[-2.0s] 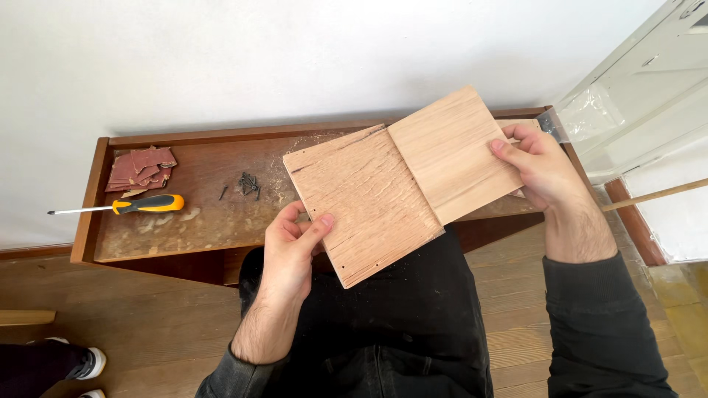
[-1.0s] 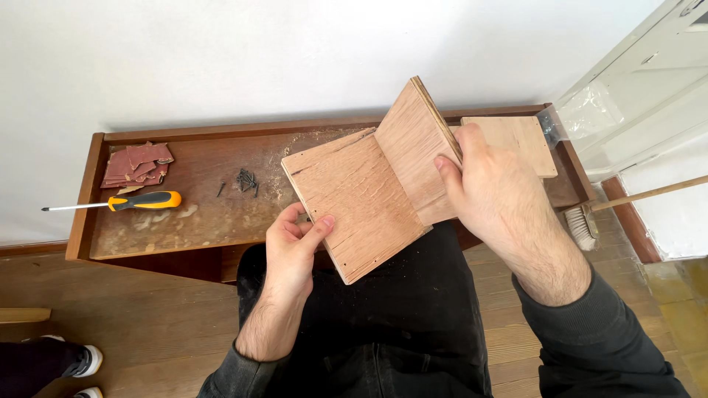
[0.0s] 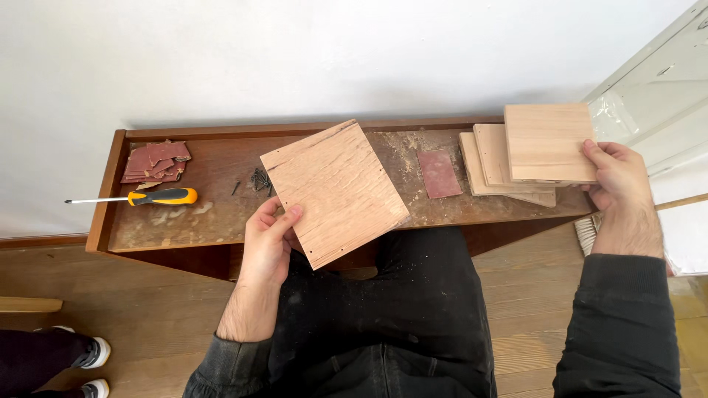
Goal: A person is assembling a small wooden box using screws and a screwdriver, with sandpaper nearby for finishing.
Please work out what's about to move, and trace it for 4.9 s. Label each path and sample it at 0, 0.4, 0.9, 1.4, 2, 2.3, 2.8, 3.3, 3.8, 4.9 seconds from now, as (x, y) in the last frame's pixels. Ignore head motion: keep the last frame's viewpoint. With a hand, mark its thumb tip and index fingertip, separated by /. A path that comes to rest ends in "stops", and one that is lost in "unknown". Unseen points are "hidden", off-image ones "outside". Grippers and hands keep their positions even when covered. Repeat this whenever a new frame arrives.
plywood panel with protruding screws: (335, 192) (332, 187) (331, 188) (338, 178) (341, 200) (343, 211) (318, 206) (227, 255) (197, 290) (286, 278)
yellow and black screwdriver: (138, 198) (138, 198) (138, 198) (138, 198) (138, 198) (138, 198) (138, 198) (138, 198) (140, 197) (455, 235)
left hand: (300, 208)/(297, 197) (296, 206)/(293, 194) (295, 210)/(291, 194) (306, 214)/(295, 186) (307, 221)/(316, 208) (300, 223)/(313, 211) (281, 223)/(277, 205) (177, 269)/(188, 257) (139, 294)/(155, 292) (268, 263)/(321, 273)
right hand: (582, 139)/(585, 148) (572, 150)/(582, 162) (558, 142)/(572, 145) (425, 182)/(429, 166) (384, 213)/(385, 175) (375, 215)/(377, 207) (363, 200)/(373, 188) (259, 158)/(261, 180) (167, 211)/(166, 190) (474, 243)/(486, 228)

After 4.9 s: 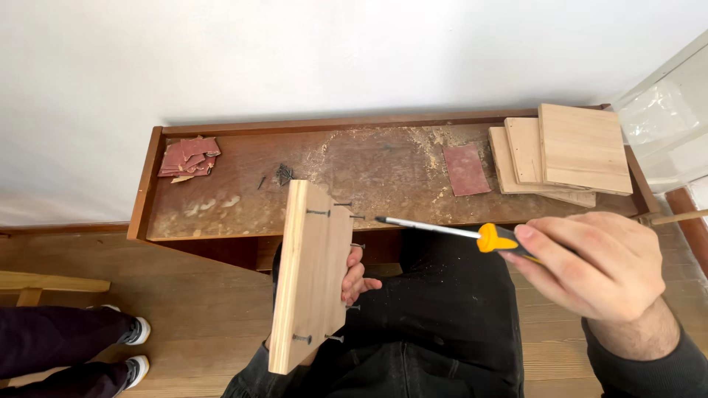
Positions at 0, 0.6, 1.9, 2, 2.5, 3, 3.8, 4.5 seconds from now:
plywood panel with protruding screws: (313, 271) (324, 274) (337, 169) (340, 170) (347, 171) (348, 177) (347, 178) (343, 172)
yellow and black screwdriver: (490, 238) (473, 239) (453, 141) (452, 142) (459, 143) (468, 147) (465, 146) (449, 138)
left hand: (296, 255)/(347, 268) (319, 255)/(357, 268) (357, 164)/(370, 182) (360, 168)/(372, 183) (359, 172)/(375, 184) (339, 184)/(375, 187) (342, 183)/(374, 190) (343, 179)/(370, 187)
right hand: (511, 247)/(526, 231) (494, 247)/(509, 236) (471, 154)/(476, 139) (470, 154)/(475, 139) (478, 155)/(483, 142) (493, 166)/(502, 147) (517, 149)/(520, 132) (509, 166)/(522, 129)

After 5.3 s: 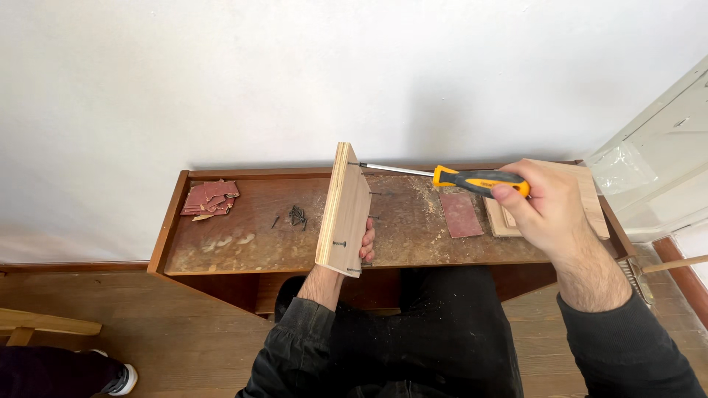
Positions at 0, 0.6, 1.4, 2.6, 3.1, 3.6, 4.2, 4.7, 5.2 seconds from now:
plywood panel with protruding screws: (345, 211) (347, 211) (365, 206) (365, 206) (371, 206) (383, 216) (354, 207) stops
yellow and black screwdriver: (442, 176) (446, 179) (463, 167) (470, 165) (479, 169) (483, 172) (487, 158) (481, 220) (480, 222)
left hand: (339, 218)/(371, 226) (343, 218)/(373, 226) (351, 197)/(376, 220) (366, 211)/(380, 228) (358, 193)/(375, 226) (361, 199)/(384, 216) (357, 214)/(379, 222) (364, 221)/(373, 226) (365, 219)/(373, 226)
right hand: (493, 188)/(494, 179) (502, 187)/(498, 183) (511, 188)/(514, 160) (522, 185)/(530, 159) (539, 170)/(526, 174) (536, 161)/(517, 179) (539, 183)/(534, 155) (547, 239)/(540, 203) (543, 238)/(536, 202)

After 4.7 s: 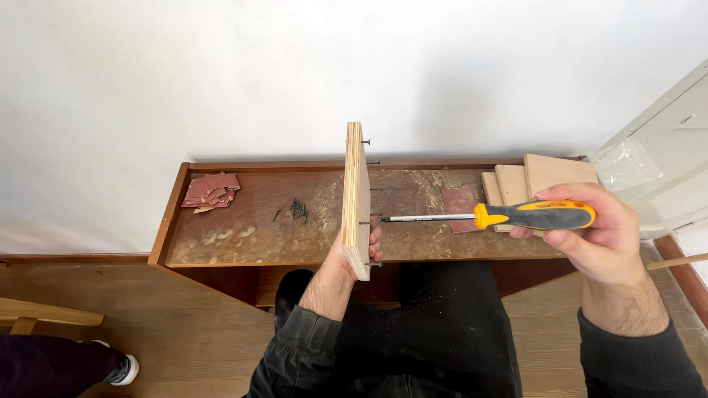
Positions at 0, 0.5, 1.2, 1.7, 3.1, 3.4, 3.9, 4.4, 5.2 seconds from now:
plywood panel with protruding screws: (356, 202) (357, 202) (354, 201) (354, 199) (362, 195) (358, 196) (361, 196) (367, 193) (355, 195)
yellow and black screwdriver: (483, 216) (482, 217) (469, 218) (466, 214) (472, 205) (465, 214) (474, 213) (482, 207) (463, 199)
left hand: (365, 215)/(374, 221) (366, 214)/(374, 220) (353, 210)/(371, 224) (352, 209)/(370, 222) (347, 189)/(374, 202) (366, 213)/(377, 221) (348, 189)/(374, 221) (349, 187)/(378, 209) (331, 186)/(359, 197)
right hand: (549, 235)/(544, 198) (546, 234)/(539, 198) (544, 230)/(550, 194) (550, 220)/(532, 193) (537, 214)/(524, 194) (538, 234)/(538, 196) (547, 227)/(544, 193) (545, 221)/(545, 190) (498, 221)/(507, 201)

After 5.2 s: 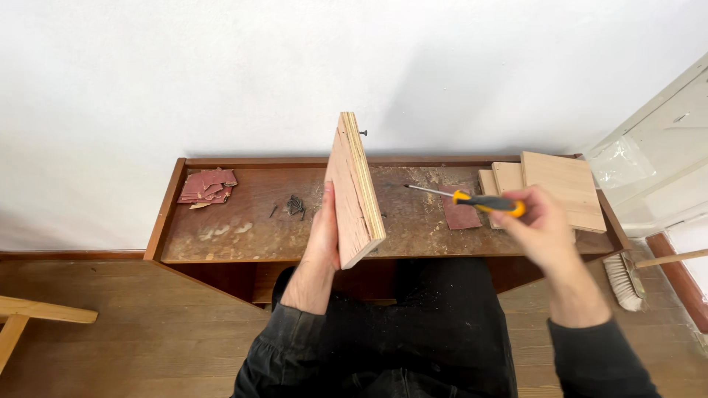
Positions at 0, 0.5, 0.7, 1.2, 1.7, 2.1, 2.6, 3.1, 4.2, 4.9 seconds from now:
plywood panel with protruding screws: (353, 192) (339, 192) (334, 192) (339, 200) (337, 205) (339, 206) (338, 207) (336, 208) (294, 204) (303, 207)
plain square plywood panel: (563, 191) (563, 191) (563, 191) (563, 191) (579, 184) (580, 186) (582, 184) (559, 176) (416, 199) (416, 199)
small plywood panel with drilled holes: (508, 179) (508, 179) (508, 179) (508, 179) (508, 179) (508, 179) (508, 179) (508, 179) (508, 179) (540, 192)
yellow and black screwdriver: (461, 197) (429, 206) stops
left hand: (330, 183)/(356, 195) (309, 181)/(326, 200) (305, 182)/(323, 201) (310, 185)/(322, 206) (308, 189)/(317, 211) (309, 190)/(319, 209) (310, 193)/(320, 211) (309, 194)/(319, 214) (271, 190)/(286, 214) (274, 193)/(287, 213)
right hand: (495, 219)/(505, 199) (446, 231)/(457, 215) (449, 228)/(455, 213) (505, 233)/(509, 226) (581, 212)/(612, 211) (582, 209)/(599, 213) (592, 203)/(603, 208) (566, 205)/(576, 202) (410, 235)/(409, 226) (546, 198)/(588, 181)

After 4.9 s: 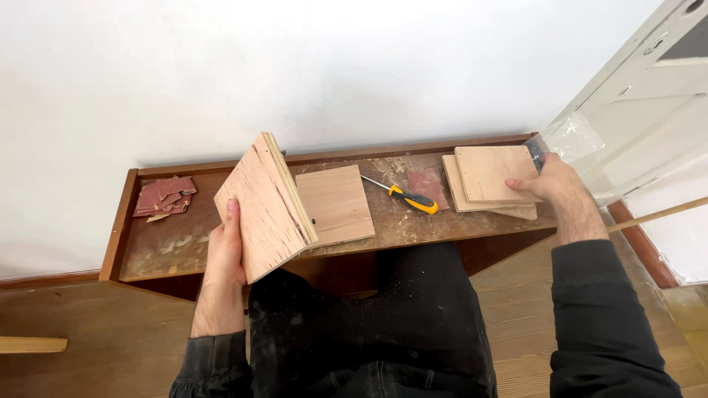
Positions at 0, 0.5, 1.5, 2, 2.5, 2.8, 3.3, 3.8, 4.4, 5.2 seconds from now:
plywood panel with protruding screws: (265, 209) (274, 211) (315, 213) (315, 213) (314, 210) (313, 210) (312, 210) (312, 208) (297, 213) (310, 216)
small plywood panel with drilled holes: (497, 174) (501, 162) (393, 154) (393, 164) (393, 166) (393, 167) stops
left hand: (232, 198)/(250, 217) (243, 200)/(259, 218) (277, 206)/(278, 220) (276, 204)/(277, 219) (275, 203)/(276, 217) (274, 203)/(275, 217) (272, 202)/(273, 216) (271, 203)/(272, 216) (260, 209)/(260, 222) (272, 210)/(271, 224)
right hand: (505, 179)/(543, 158) (525, 162)/(524, 158) (426, 177)/(425, 166) (421, 189)/(424, 177) (423, 193)/(424, 179) (421, 195)/(423, 181) (421, 196)/(423, 180) (420, 195)/(422, 180) (423, 198)/(425, 182) (419, 199)/(428, 182)

